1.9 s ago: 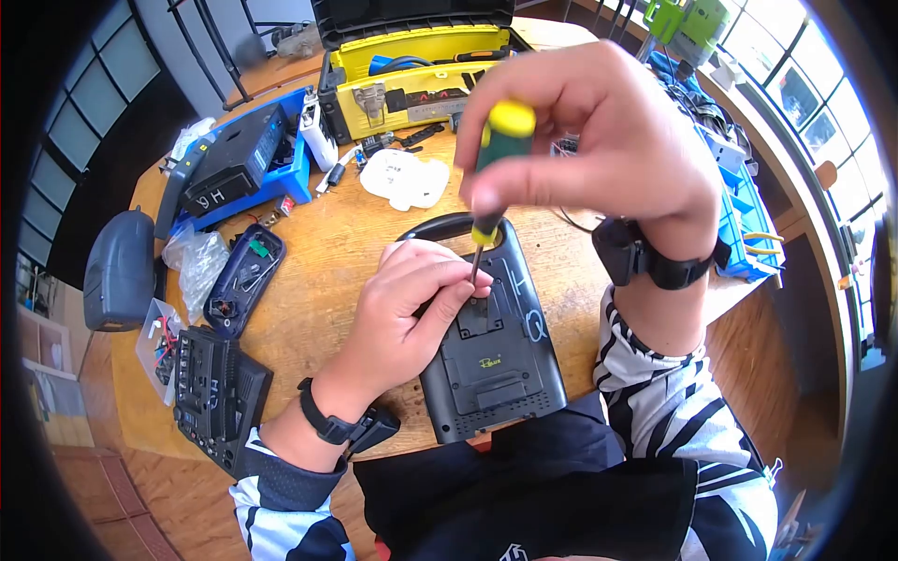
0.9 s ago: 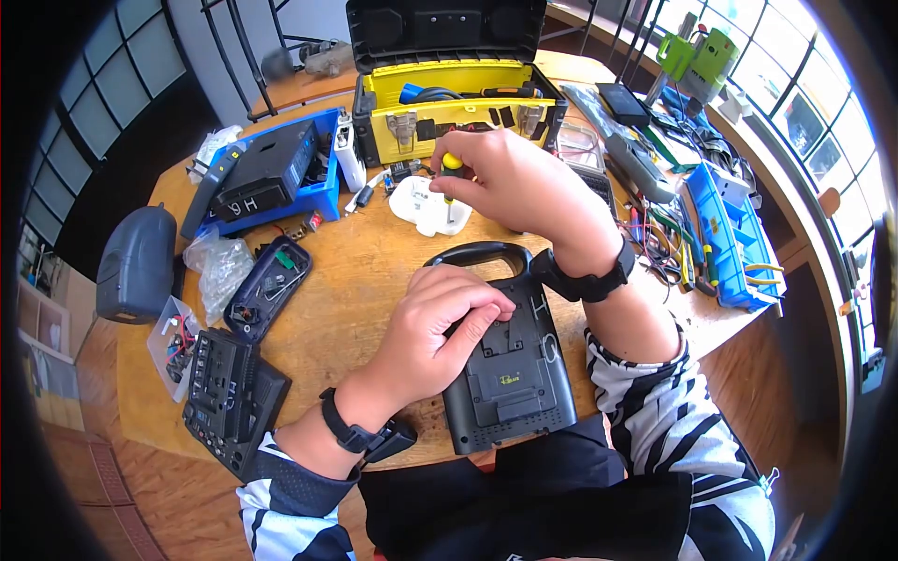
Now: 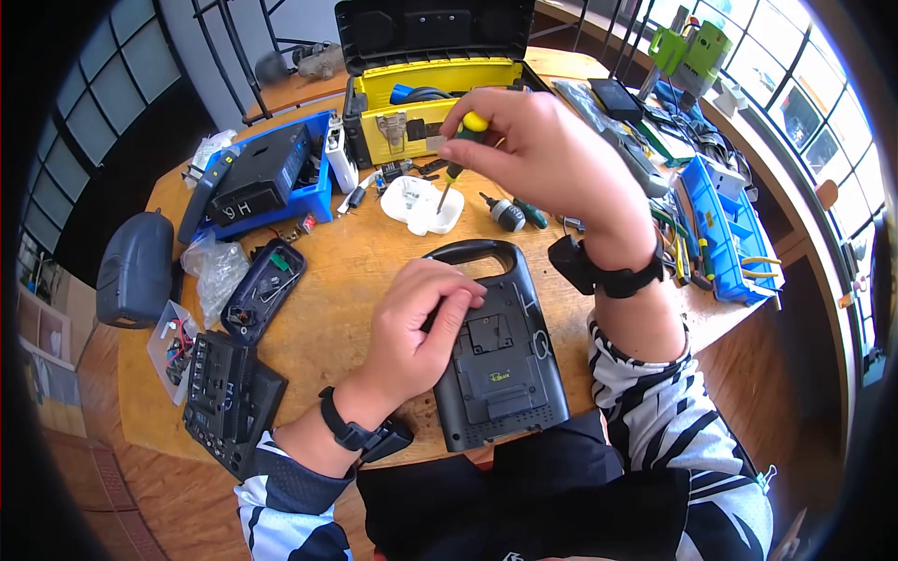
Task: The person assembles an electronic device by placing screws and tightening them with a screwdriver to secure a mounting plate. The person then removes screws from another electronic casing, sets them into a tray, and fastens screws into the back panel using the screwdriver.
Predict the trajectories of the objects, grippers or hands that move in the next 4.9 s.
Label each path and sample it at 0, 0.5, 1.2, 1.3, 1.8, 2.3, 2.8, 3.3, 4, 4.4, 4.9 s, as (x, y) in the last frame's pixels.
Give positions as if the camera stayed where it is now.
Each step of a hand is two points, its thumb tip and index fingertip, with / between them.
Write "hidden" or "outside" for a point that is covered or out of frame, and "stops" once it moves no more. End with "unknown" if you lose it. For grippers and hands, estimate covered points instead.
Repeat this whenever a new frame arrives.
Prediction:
green and yellow screwdriver: (460, 157) (515, 243) (498, 272) (505, 267) (492, 276) (500, 271) (495, 274) (498, 269) (495, 271) (497, 277) (513, 270)
tiny dark screw: (438, 213) (462, 329) (464, 349) (471, 349) (463, 349) (470, 349) (472, 348) (479, 346) (485, 341) (469, 348) (487, 342)
left hand: (466, 294)/(474, 296) (424, 269)/(436, 267) unknown
right hand: (451, 150)/(459, 133) (519, 219)/(503, 188) (496, 281)/(484, 241) (497, 281)/(488, 252) (483, 285)/(474, 248) (493, 278)/(483, 250) (488, 287)/(470, 247) (495, 280)/(484, 247) (479, 290)/(464, 255) (500, 271)/(494, 236) unknown

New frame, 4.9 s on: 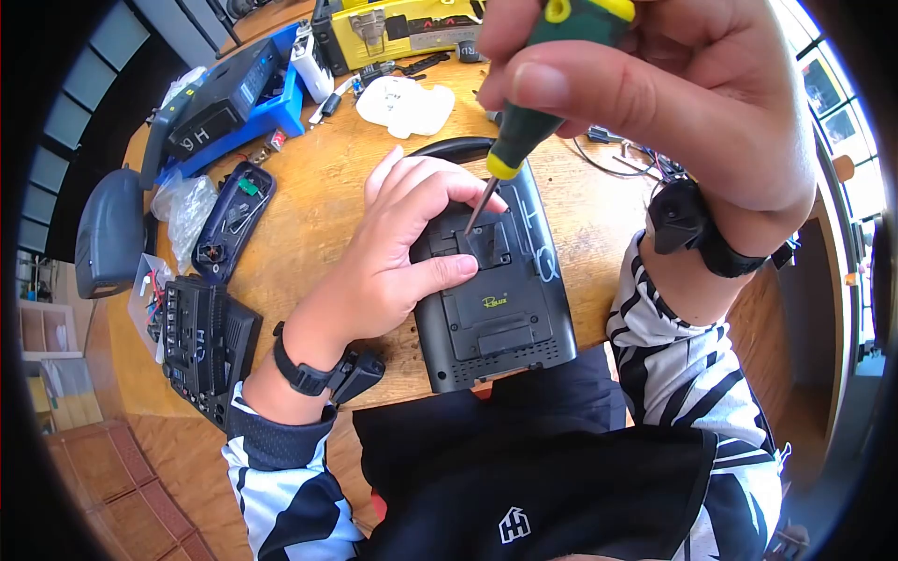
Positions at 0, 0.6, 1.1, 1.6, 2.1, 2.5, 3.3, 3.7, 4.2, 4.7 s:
green and yellow screwdriver: (510, 141) (545, 125) (515, 189) (509, 168) (515, 159) (515, 161) (509, 158) (508, 153) (511, 160) (507, 162)
tiny dark screw: (468, 259) (506, 243) hidden hidden hidden hidden hidden hidden hidden hidden
left hand: (476, 269)/(482, 211) (466, 269)/(469, 222) (454, 276)/(460, 214) (449, 280)/(459, 223) (451, 283)/(461, 242) (451, 281)/(461, 249) (452, 282)/(463, 253) (449, 283)/(459, 253) stops

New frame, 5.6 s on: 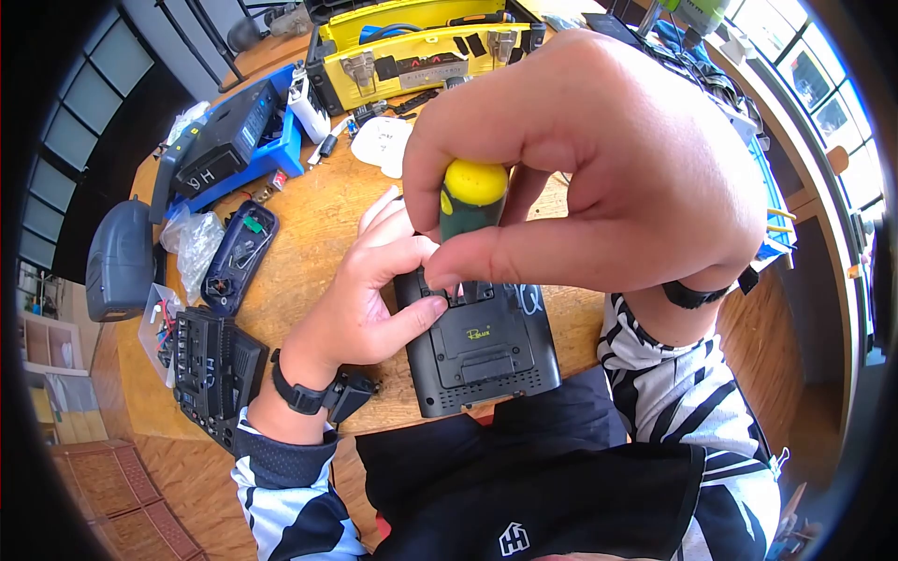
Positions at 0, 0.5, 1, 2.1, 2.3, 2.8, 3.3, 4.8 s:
green and yellow screwdriver: (469, 220) (456, 198) (457, 219) (424, 207) (421, 231) (453, 245) (448, 226) (438, 231)
left hand: (438, 314)/(445, 285) (457, 302)/(450, 289) (463, 309)/(464, 295) (456, 299)/(445, 284) (454, 300)/(446, 289) (452, 292)/(462, 299) (448, 294)/(465, 292) (447, 291)/(461, 302)
right hand: (445, 259)/(430, 209) (432, 199)/(451, 142) (412, 276)/(431, 198) (457, 226)/(424, 174) (459, 226)/(406, 187) (474, 245)/(422, 225) (459, 289)/(408, 202) (453, 252)/(429, 184)

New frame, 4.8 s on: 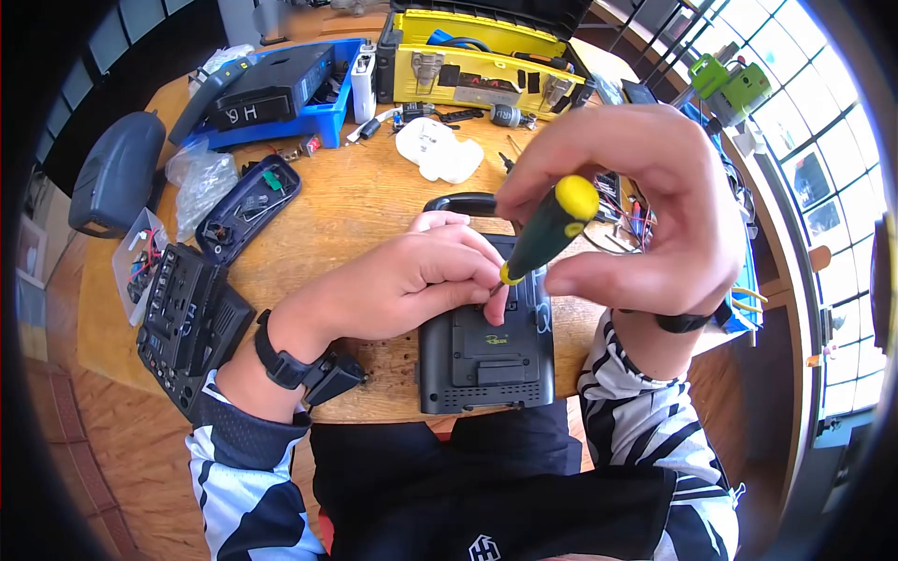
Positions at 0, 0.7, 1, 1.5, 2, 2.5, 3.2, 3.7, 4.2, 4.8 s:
green and yellow screwdriver: (542, 240) (542, 227) (535, 248) (542, 237) (555, 264) (557, 201) (488, 128) (500, 114) (498, 98) (624, 78)
left hand: (485, 296)/(492, 308) (489, 296)/(494, 311) (486, 300)/(492, 316) (489, 299)/(493, 313) (488, 303)/(494, 311) (486, 290)/(496, 290) (422, 197)/(426, 193) stops
right hand: (549, 260)/(545, 201) (510, 249)/(532, 192) (543, 288)/(516, 229) (557, 263)/(514, 196) (554, 335)/(555, 234) (548, 211)/(554, 139) (487, 107)/(492, 92) (494, 101)/(503, 88) (503, 75)/(509, 65) (651, 14)/(643, 21)

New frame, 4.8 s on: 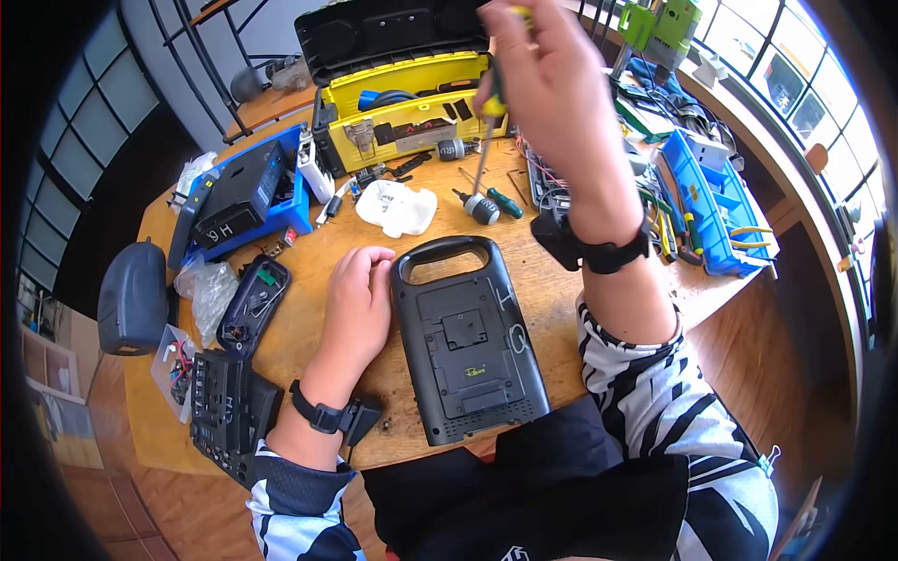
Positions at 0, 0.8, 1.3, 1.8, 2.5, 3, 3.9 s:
green and yellow screwdriver: (498, 91) (614, 132) (519, 202) (510, 208) stops
white plastic screw tray: (396, 209) (396, 209) (396, 209) (396, 209) (397, 230) (395, 228) (381, 237)
left hand: (386, 263)/(387, 258) (380, 264)/(387, 262) (382, 264)/(388, 262) (376, 249)/(380, 211) (380, 256)/(382, 233) (371, 241)/(368, 225) (340, 212)/(336, 205)
right hand: (492, 14)/(495, 22) (595, 121)/(613, 123) (506, 214)/(517, 196) (500, 223)/(505, 206) stops

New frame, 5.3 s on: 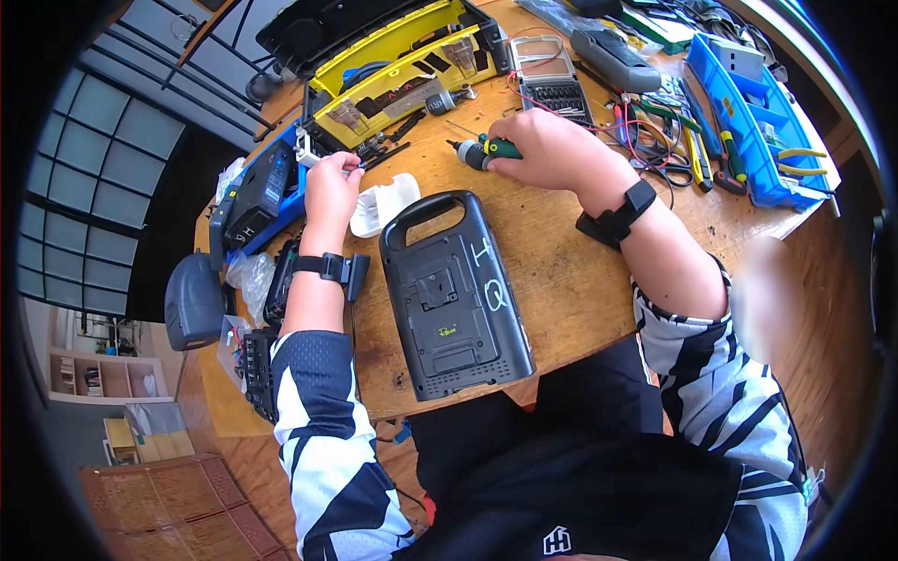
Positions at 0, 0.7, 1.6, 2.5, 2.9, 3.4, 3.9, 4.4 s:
green and yellow screwdriver: (501, 147) (502, 149) (502, 149) (501, 117) (491, 129) stops
small blue component with black strip: (375, 153) (375, 153) (378, 150) (406, 133) (429, 137) (431, 136) (429, 141) (425, 145)
left hand: (360, 170)/(355, 162) (358, 170)/(356, 163) (356, 177)/(364, 161) (385, 137)/(405, 140) (413, 142)/(431, 145) (420, 150)/(424, 141) (425, 160)/(427, 146) (417, 160)/(432, 145)
right hand: (495, 167)/(499, 141) (496, 168)/(498, 140) (496, 168)/(501, 144) (478, 137)/(480, 98) (476, 141)/(474, 116) (477, 143)/(476, 120) (476, 144)/(471, 123) (476, 151)/(472, 127)

